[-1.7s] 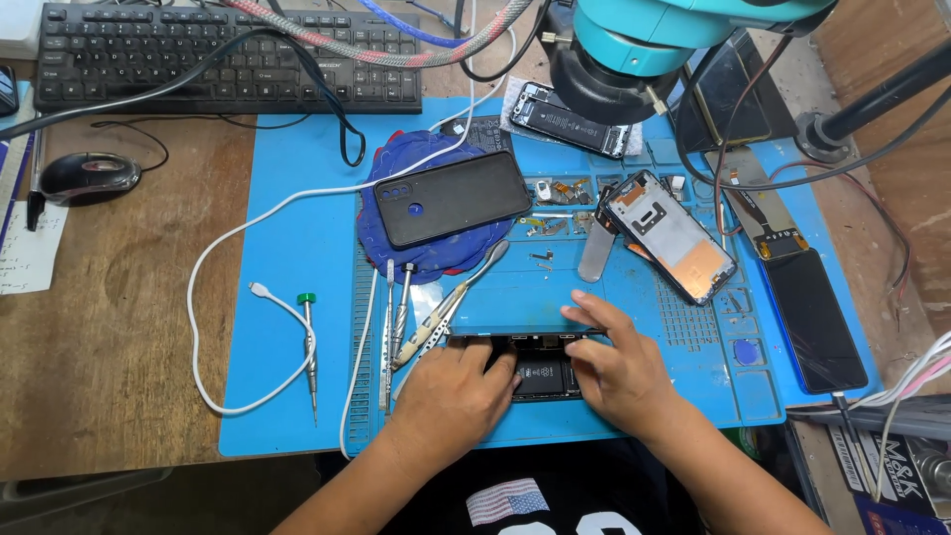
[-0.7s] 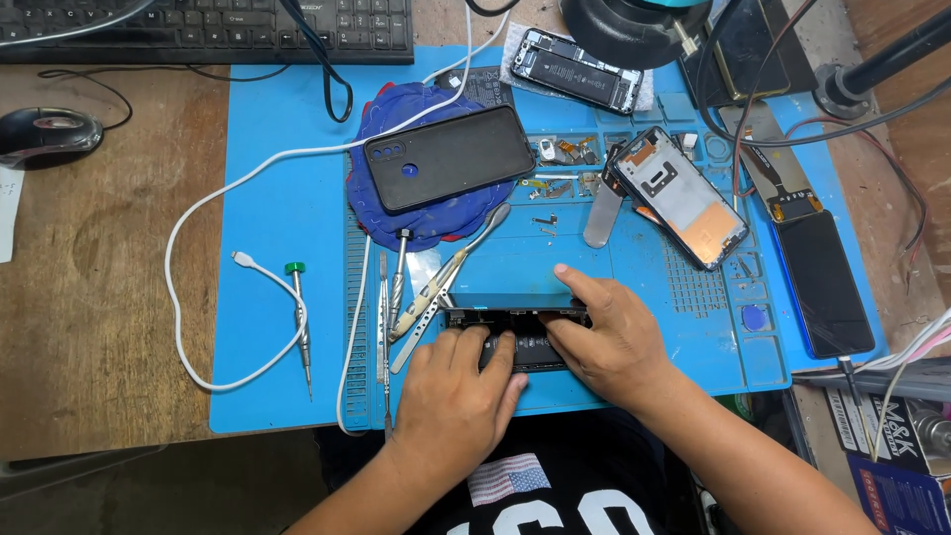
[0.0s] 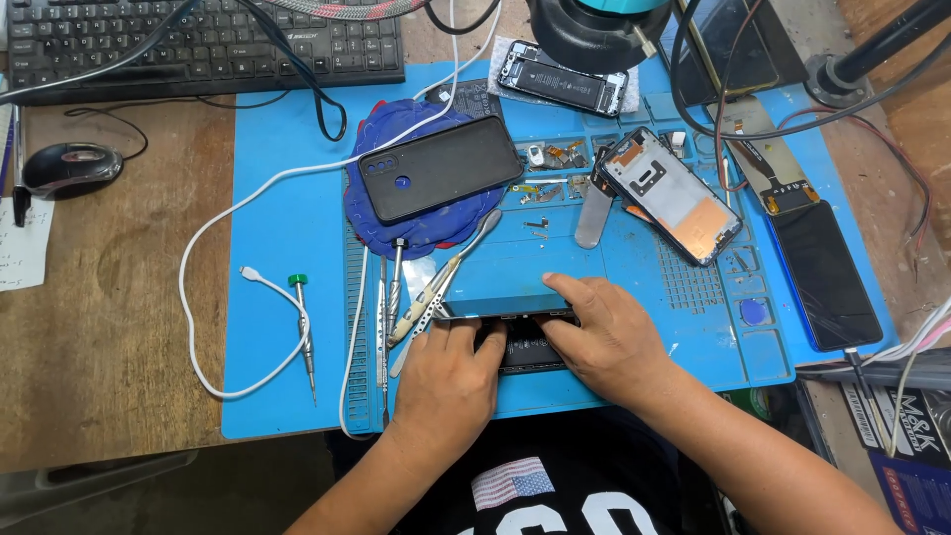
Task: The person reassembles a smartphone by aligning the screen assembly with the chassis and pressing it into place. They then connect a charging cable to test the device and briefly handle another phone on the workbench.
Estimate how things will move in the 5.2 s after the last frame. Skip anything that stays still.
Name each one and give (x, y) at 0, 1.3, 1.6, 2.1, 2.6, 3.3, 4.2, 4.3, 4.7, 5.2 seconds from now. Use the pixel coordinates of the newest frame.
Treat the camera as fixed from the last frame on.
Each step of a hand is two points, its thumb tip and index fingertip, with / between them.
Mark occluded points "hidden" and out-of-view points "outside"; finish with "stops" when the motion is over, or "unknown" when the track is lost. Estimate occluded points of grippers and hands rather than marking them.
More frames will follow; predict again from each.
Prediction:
left hand: (485, 348)/(501, 320) (489, 331)/(501, 313) (489, 327)/(501, 320) (485, 336)/(499, 326) (489, 329)/(505, 315) (510, 354)/(505, 324) (526, 357)/(508, 326) (520, 350)/(506, 326) (512, 344)/(508, 322) (509, 346)/(509, 326)
right hand: (550, 311)/(562, 328) (574, 310)/(563, 312) (566, 309)/(556, 316) (566, 311)/(551, 314) (580, 302)/(552, 310) (554, 321)/(550, 327) (559, 315)/(548, 322) (560, 312)/(547, 316) (568, 309)/(551, 311) (547, 307)/(541, 311)

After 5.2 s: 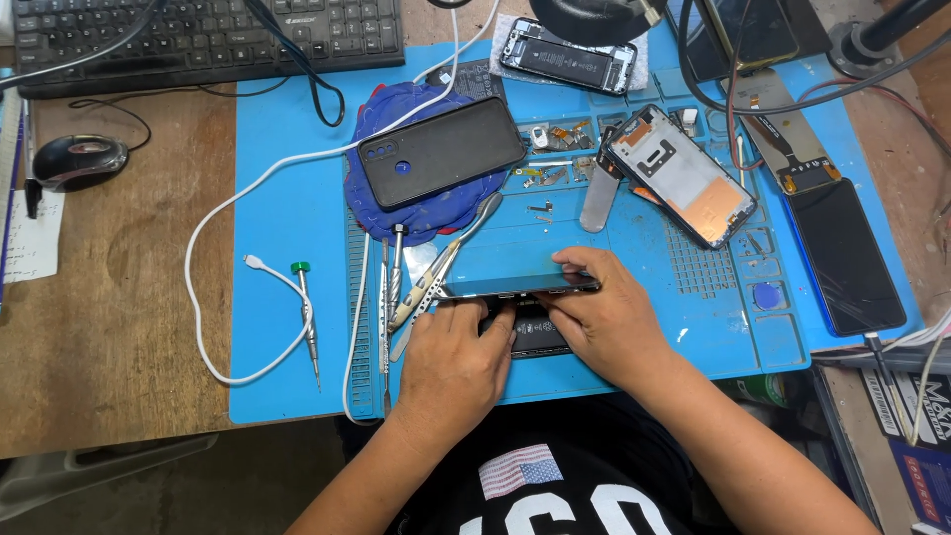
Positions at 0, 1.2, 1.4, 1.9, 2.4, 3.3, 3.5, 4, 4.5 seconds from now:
left hand: (510, 333)/(510, 312) (503, 328)/(506, 311) (498, 326)/(507, 310) (494, 327)/(501, 316) (506, 333)/(499, 316) (438, 298)/(447, 290) (437, 294)/(447, 287) stops
right hand: (549, 292)/(543, 297) (576, 288)/(543, 300) (587, 284)/(550, 296) (576, 288)/(544, 298) (577, 291)/(550, 298) (556, 325)/(541, 308) stops

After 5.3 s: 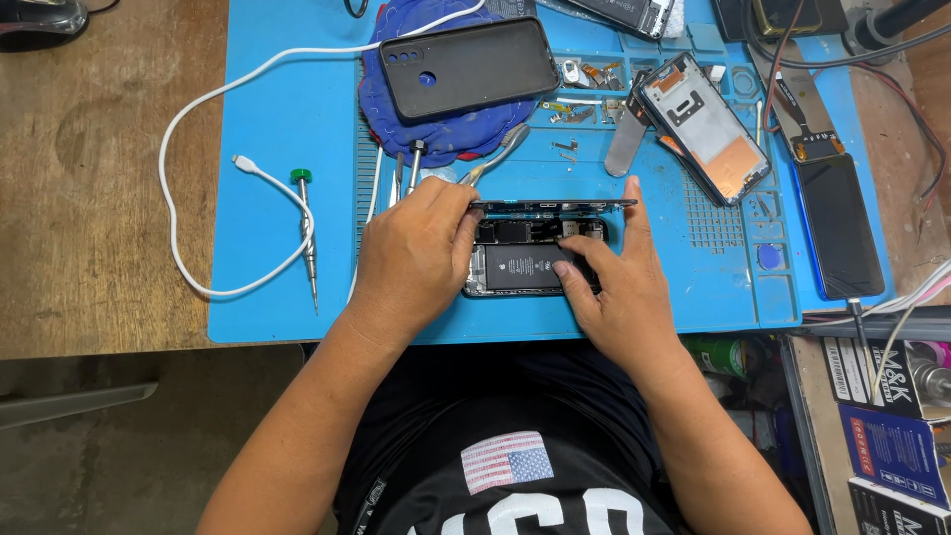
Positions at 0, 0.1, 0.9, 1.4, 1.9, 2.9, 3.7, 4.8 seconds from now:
black iPhone with loose screen: (538, 250) (538, 249) (538, 255) (536, 253) (531, 258) (548, 223) (516, 158) (529, 179)
white charging cable: (175, 120) (175, 120) (175, 120) (175, 120) (175, 120) (158, 104) (155, 134) (158, 133)
left hand: (468, 211)/(474, 203) (468, 210)/(474, 203) (469, 220)/(477, 212) (473, 287)/(481, 256) (445, 294)/(459, 264) (238, 186)/(237, 175) (437, 269)/(432, 261) (435, 297)/(429, 298)
right hand: (561, 262)/(564, 243) (561, 262)/(561, 243) (604, 264)/(610, 236) (598, 288)/(592, 265) (556, 303)/(538, 212) (539, 210)/(538, 200) (597, 108)/(496, 92) (636, 161)/(493, 120)

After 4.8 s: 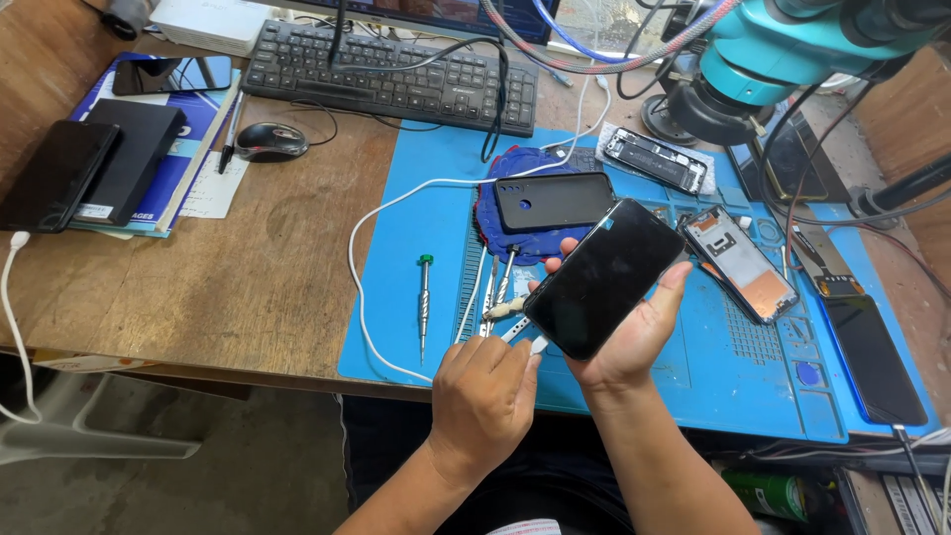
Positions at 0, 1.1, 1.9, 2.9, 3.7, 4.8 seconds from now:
black iPhone with loose screen: (605, 278) (455, 294) (351, 278) stops
white charging cable: (364, 220) (365, 228) (327, 238) (317, 232) stops
left hand: (533, 353)/(528, 353) (460, 361)/(413, 262) (363, 320)/(307, 256) (426, 513)/(425, 482) (429, 467)/(431, 451) (349, 339)/(290, 285)
right hand: (690, 269)/(586, 234) (514, 255)/(432, 260) (591, 373)/(577, 357) (557, 362)/(557, 353) (577, 359)/(575, 358) (367, 226)/(357, 209)

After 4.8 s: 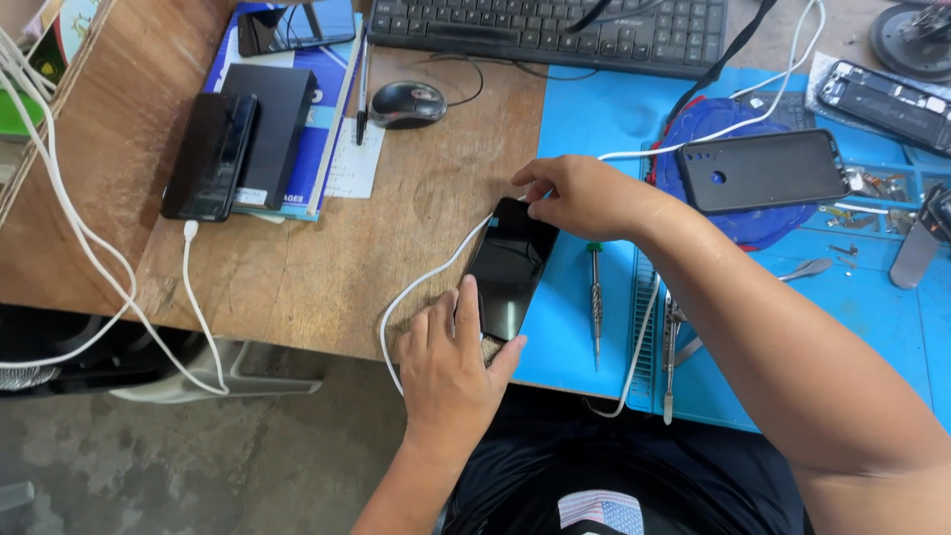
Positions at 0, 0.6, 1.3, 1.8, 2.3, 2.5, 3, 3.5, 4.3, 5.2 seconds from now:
black phone case: (762, 171) (762, 171) (762, 171) (762, 171) (762, 171) (762, 171) (762, 171) (762, 171) (837, 114) (882, 159)
toothbrush with cream handle: (780, 279) (780, 279) (780, 279) (780, 279) (780, 279) (780, 279) (780, 279) (780, 279) (780, 279) (711, 283)
perforated metal tweezers: (688, 351) (688, 351) (688, 351) (688, 351) (688, 351) (688, 351) (688, 351) (688, 351) (688, 351) (694, 322)
left hand: (522, 336)/(468, 282) (521, 339)/(473, 281) (520, 342)/(476, 271) (535, 328)/(483, 255) (526, 316)/(481, 242) (531, 298)/(478, 238) (696, 490)/(663, 432) (623, 471)/(604, 475) (585, 449)/(562, 453) (657, 491)/(631, 485)
right hand: (535, 207)/(516, 182) (544, 218)/(518, 212) (547, 213)/(521, 209) (605, 268)/(592, 254) (849, 361)/(850, 346) (842, 362)/(840, 350) (846, 372)/(839, 361) (837, 288)/(823, 269) (855, 155)/(849, 138) (725, 295)/(706, 272)

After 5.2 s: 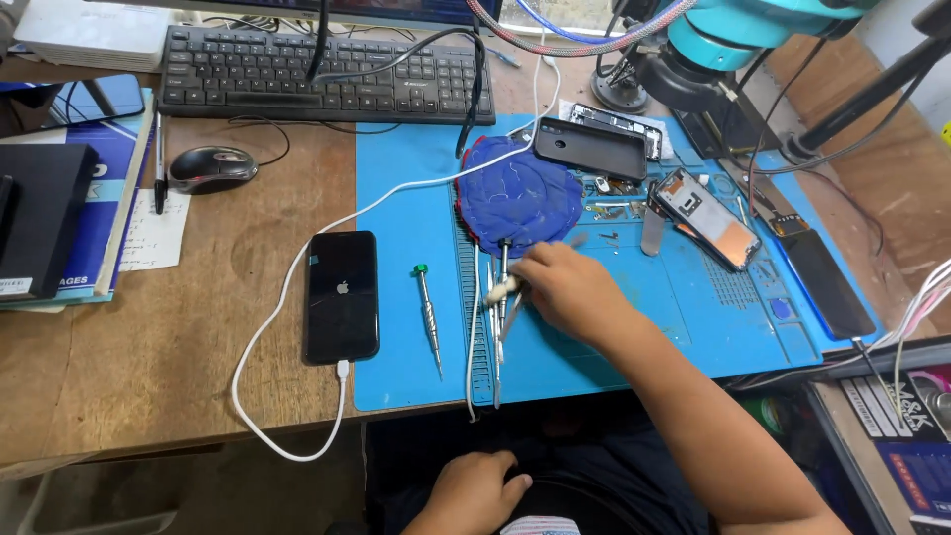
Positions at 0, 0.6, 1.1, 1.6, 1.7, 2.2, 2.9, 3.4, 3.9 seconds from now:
toothbrush with cream handle: (520, 278) (536, 262) stops
large black smartphone: (6, 208) (6, 208) (6, 208) outside outside (42, 316) (408, 486) (421, 451) (455, 454)
right hand: (535, 285)/(516, 270) (554, 299)/(545, 263) unknown

